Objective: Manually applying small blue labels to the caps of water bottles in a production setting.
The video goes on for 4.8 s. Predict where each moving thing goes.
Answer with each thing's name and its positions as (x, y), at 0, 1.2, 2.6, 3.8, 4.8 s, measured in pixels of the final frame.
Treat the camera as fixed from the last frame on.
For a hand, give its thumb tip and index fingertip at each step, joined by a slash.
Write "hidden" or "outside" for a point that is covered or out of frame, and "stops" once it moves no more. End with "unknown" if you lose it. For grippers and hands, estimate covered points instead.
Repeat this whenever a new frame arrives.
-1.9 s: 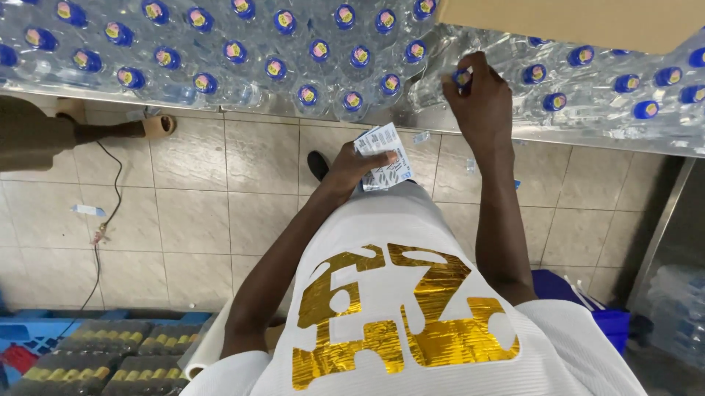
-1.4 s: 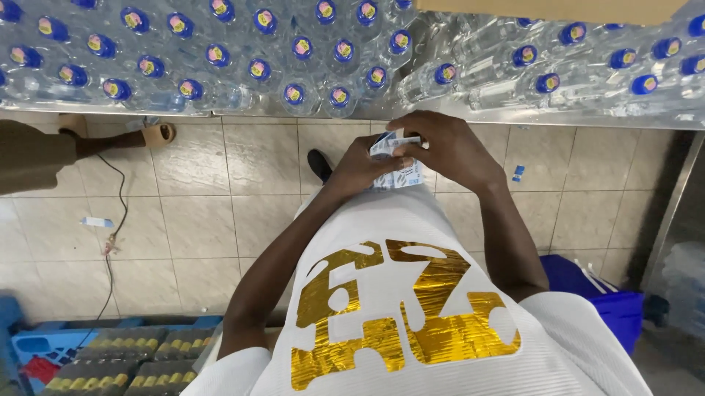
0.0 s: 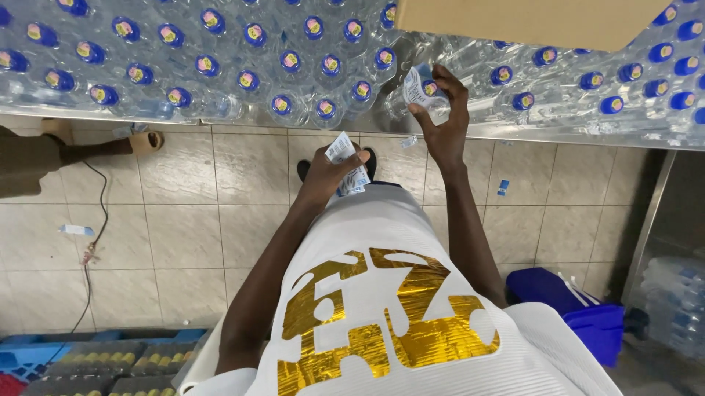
stack of blue and white labels: (347, 165) (344, 165) (377, 174) (364, 153) (352, 161)
clear bottle with blue cap: (425, 92) (413, 98) (393, 97) stops
clear bottle with blue cap: (490, 81) (490, 81) (469, 93) (440, 101) (437, 103)
blue and white label sleeve: (418, 87) (404, 102) hidden hidden hidden
blue and white label sleeve: hidden hidden hidden (450, 100) (428, 106)
left hand: (367, 154)/(364, 161) (356, 164)/(351, 150) (390, 176)/(371, 177) (389, 168)/(380, 156) (375, 167)/(373, 152)
right hand: (409, 105)/(438, 79) (399, 118)/(418, 94) (466, 81)/(485, 80) (464, 91)/(471, 81) (402, 119)/(430, 97)

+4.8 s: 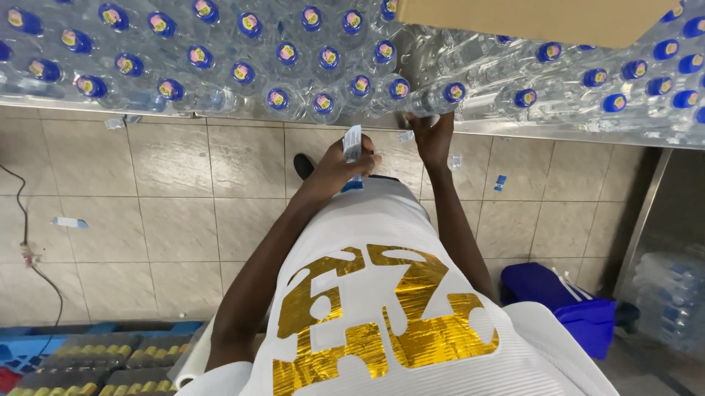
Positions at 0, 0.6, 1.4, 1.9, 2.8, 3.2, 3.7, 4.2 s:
clear bottle with blue cap: hidden hidden (471, 53) (452, 80) (452, 76) (455, 75) (453, 76) (441, 81)
blue and white label sleeve: hidden hidden hidden hidden (458, 99) (460, 80) (453, 75) (431, 85)
left hand: (376, 164)/(374, 149) (351, 153)/(361, 131) (370, 154)/(356, 148) (378, 156)/(366, 148) (391, 154)/(385, 147) (385, 150)/(380, 153) (386, 152)/(382, 157) (367, 162)/(372, 139)
right hand: (403, 114)/(432, 92) (409, 112)/(438, 86) (475, 25)/(525, 3) (445, 75)/(464, 70) (473, 82)/(486, 75) (477, 75)/(482, 70) (433, 90)/(488, 60) (407, 100)/(441, 75)

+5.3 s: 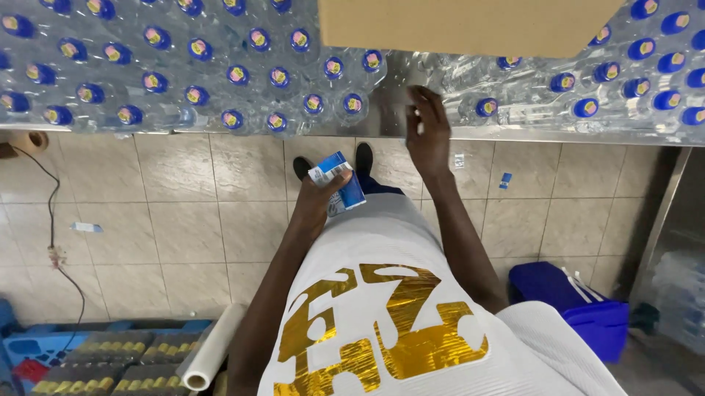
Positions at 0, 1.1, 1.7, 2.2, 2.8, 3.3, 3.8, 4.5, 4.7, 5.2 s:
stack of blue and white labels: (338, 183) (347, 200) (346, 210) (374, 188) (413, 131) (402, 119) (380, 118) (347, 208) (347, 213) (339, 217)
clear bottle with blue cap: (475, 111) (475, 111) (475, 111) (432, 121) (440, 123) (442, 125) (434, 120) (423, 119) (422, 119) (415, 114)
blue and white label sleeve: hidden hidden (413, 150) (442, 118) (448, 120) (442, 119) (430, 117) (415, 119) (415, 119) (408, 113)
left hand: (348, 174)/(342, 171) (355, 174)/(359, 182) (346, 179)/(352, 194) (390, 166)/(395, 164) (440, 127)/(428, 97) (428, 115)/(420, 103) (400, 109)/(396, 102) (348, 212)/(345, 213) (352, 218)/(345, 214) (349, 230)/(344, 225)
right hand: (412, 107)/(407, 88) (345, 222)/(339, 204) (424, 152)/(436, 140) (454, 113)/(450, 99) (463, 109)/(448, 101) (444, 86)/(448, 65) (423, 140)/(437, 90) (403, 142)/(416, 109) (404, 142)/(426, 103) (401, 132)/(419, 102)

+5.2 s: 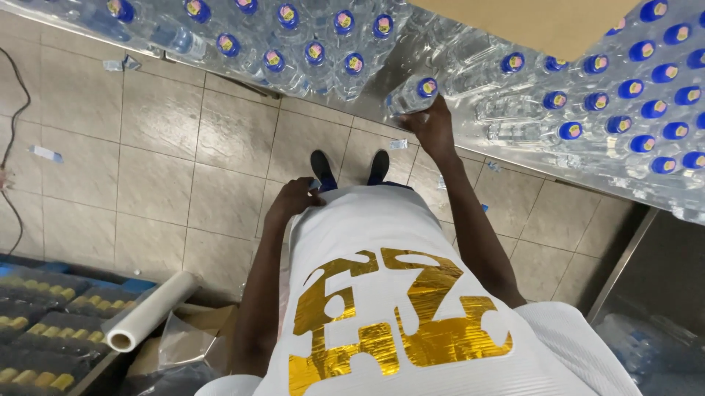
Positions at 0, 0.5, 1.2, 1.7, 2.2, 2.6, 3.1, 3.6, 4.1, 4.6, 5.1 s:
stack of blue and white labels: (314, 187) (315, 165) (378, 152) (387, 153) (365, 136) (384, 126) (375, 135) (378, 133) (366, 133) (347, 146) (335, 151)
clear bottle with blue cap: (414, 96) (388, 71) stops
clear bottle with blue cap: (497, 72) (497, 72) (456, 95) (458, 88) (458, 88) (458, 88) (458, 88) (470, 83) (459, 85) (452, 90) (450, 92)
blue and white label sleeve: hidden hidden hidden (412, 153) (458, 100) (433, 129) (478, 69) (472, 82) (455, 87) (442, 94) (440, 96)
left hand: (321, 202)/(317, 197) (320, 164)/(326, 146) (392, 156)/(392, 148) (408, 167)/(395, 157) (390, 146)/(384, 141) (421, 139)/(404, 126) (402, 138)/(392, 133) (406, 134)/(400, 125) (393, 135)/(388, 126) (358, 143)/(358, 126) (343, 161)/(345, 131)
right hand: (397, 116)/(421, 91) (432, 87)/(456, 60) (450, 85)/(473, 77) (412, 159)/(413, 128) (468, 100)/(485, 85) (437, 129)/(450, 106) (492, 71)/(499, 68) (454, 98)/(500, 73) (435, 100)/(493, 61) (422, 109)/(447, 92) (435, 126)/(450, 97)

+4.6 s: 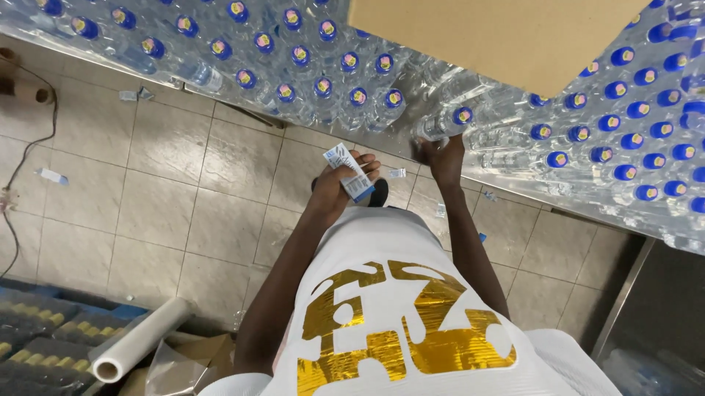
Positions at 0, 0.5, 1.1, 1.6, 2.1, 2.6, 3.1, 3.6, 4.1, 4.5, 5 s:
stack of blue and white labels: (349, 172) (338, 176) (339, 174) (364, 167) (365, 169) (368, 168) (363, 165) (360, 174) (344, 175) stops
clear bottle with blue cap: (446, 123) (445, 125) (414, 72) (416, 70) stops
clear bottle with blue cap: (528, 105) (528, 105) (528, 105) (473, 107) (460, 104) (462, 107) (462, 107) (477, 106) (460, 106) (460, 104) (455, 108)
blue and white label sleeve: hidden hidden hidden hidden hidden (403, 162) (407, 168) (479, 101) (468, 100) (459, 104) (448, 112)
left hand: (360, 169)/(360, 154) (346, 185)/(348, 158) (351, 171)/(348, 154) (379, 177)/(369, 172) (386, 173)/(377, 158) (391, 176)/(379, 171) (394, 166)/(388, 162) (377, 159)/(383, 163) (360, 159)/(367, 163) (360, 156)/(366, 160) (354, 159)/(360, 161)
right hand: (419, 140)/(442, 125) (431, 156)/(445, 130) (416, 114)/(427, 82) (463, 87)/(495, 58) (445, 114)/(489, 82) (402, 164)/(412, 164) (415, 174)/(420, 170) (469, 104)/(480, 95) (450, 104)/(484, 85) (435, 111)/(514, 76) (430, 123)/(477, 95)

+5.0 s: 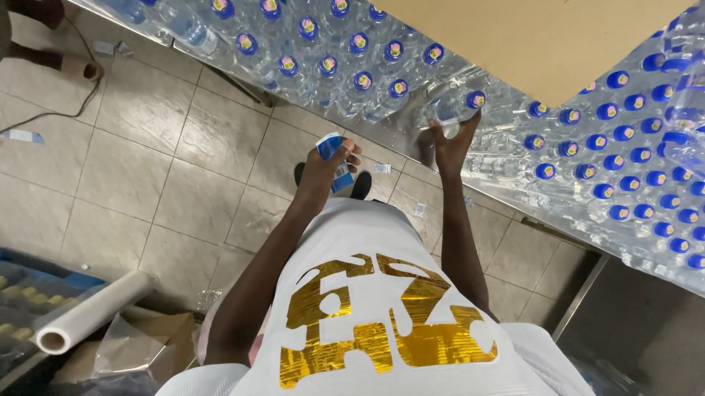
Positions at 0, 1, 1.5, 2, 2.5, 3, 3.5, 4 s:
stack of blue and white labels: (335, 158) (341, 157) (355, 161) (361, 159) (377, 163) (365, 176) stops
clear bottle with blue cap: (456, 108) (419, 98) (425, 97) stops
clear bottle with blue cap: (520, 144) (520, 144) (506, 141) (473, 139) (470, 137) (470, 137) (478, 132) (473, 132)
blue and white label sleeve: hidden hidden hidden hidden hidden (451, 142) (477, 134) (470, 131)
left hand: (351, 145)/(356, 148) (354, 151)/(356, 140) (371, 156)/(360, 152) (368, 144)/(374, 146) (380, 148)/(391, 156) (368, 135)/(371, 162) stops
right hand: (429, 120)/(477, 99) (393, 119)/(416, 104) (510, 124)/(540, 125) (471, 127)/(483, 126) (387, 183)/(399, 139) (468, 138)/(478, 128) (492, 132)/(502, 126) (453, 139)/(488, 127)

